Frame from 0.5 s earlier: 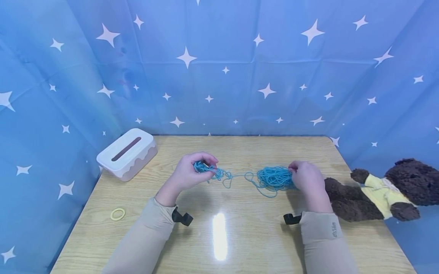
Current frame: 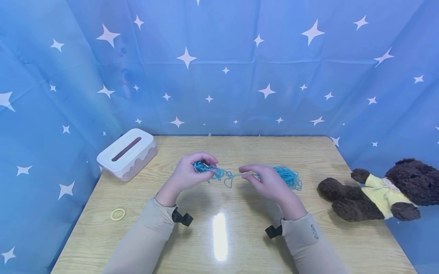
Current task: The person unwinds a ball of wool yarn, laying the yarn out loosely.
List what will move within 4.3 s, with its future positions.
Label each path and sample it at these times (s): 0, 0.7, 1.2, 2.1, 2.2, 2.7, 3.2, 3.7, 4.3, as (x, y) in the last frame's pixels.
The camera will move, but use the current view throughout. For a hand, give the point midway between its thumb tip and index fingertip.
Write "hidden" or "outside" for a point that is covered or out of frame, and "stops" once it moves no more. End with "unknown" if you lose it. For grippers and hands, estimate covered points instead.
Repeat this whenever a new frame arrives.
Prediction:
blue wool yarn: (281, 175) (265, 177) (269, 177) (276, 176) (273, 176) (284, 176) (268, 177) stops
right hand: (247, 173) (272, 163) (308, 164) (241, 168) (236, 171) (250, 165) (282, 150) (312, 151) (299, 168)

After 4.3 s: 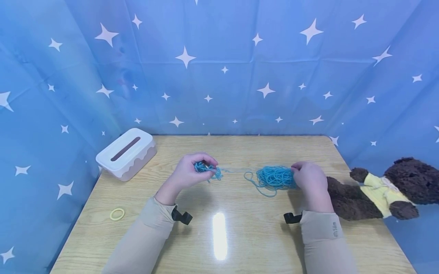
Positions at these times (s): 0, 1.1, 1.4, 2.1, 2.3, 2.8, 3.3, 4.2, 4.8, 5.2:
blue wool yarn: (269, 177) (282, 176) (264, 176) (269, 177) (269, 177) (268, 177) (273, 176) (266, 177) stops
right hand: (298, 167) (248, 168) (268, 157) (313, 146) (314, 153) (294, 168) (238, 171) (280, 152) (310, 159) (301, 169)

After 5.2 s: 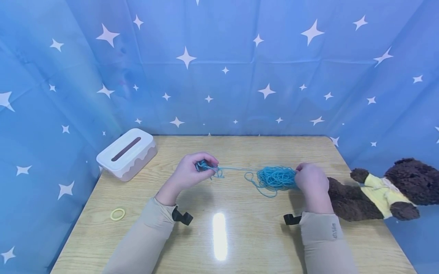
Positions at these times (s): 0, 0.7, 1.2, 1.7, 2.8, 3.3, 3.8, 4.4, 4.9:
right hand: (302, 170) (238, 171) (258, 162) (282, 153) (294, 165) (236, 173) (265, 160) (301, 151) (308, 164)

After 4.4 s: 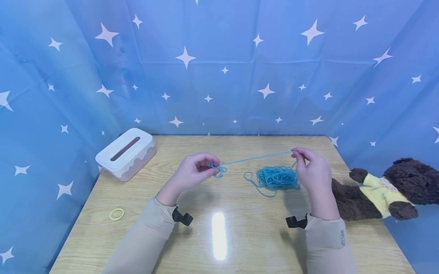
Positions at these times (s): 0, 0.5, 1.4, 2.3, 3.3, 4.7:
right hand: (301, 150) (308, 164) (237, 172) (288, 150) (296, 164) (290, 151)

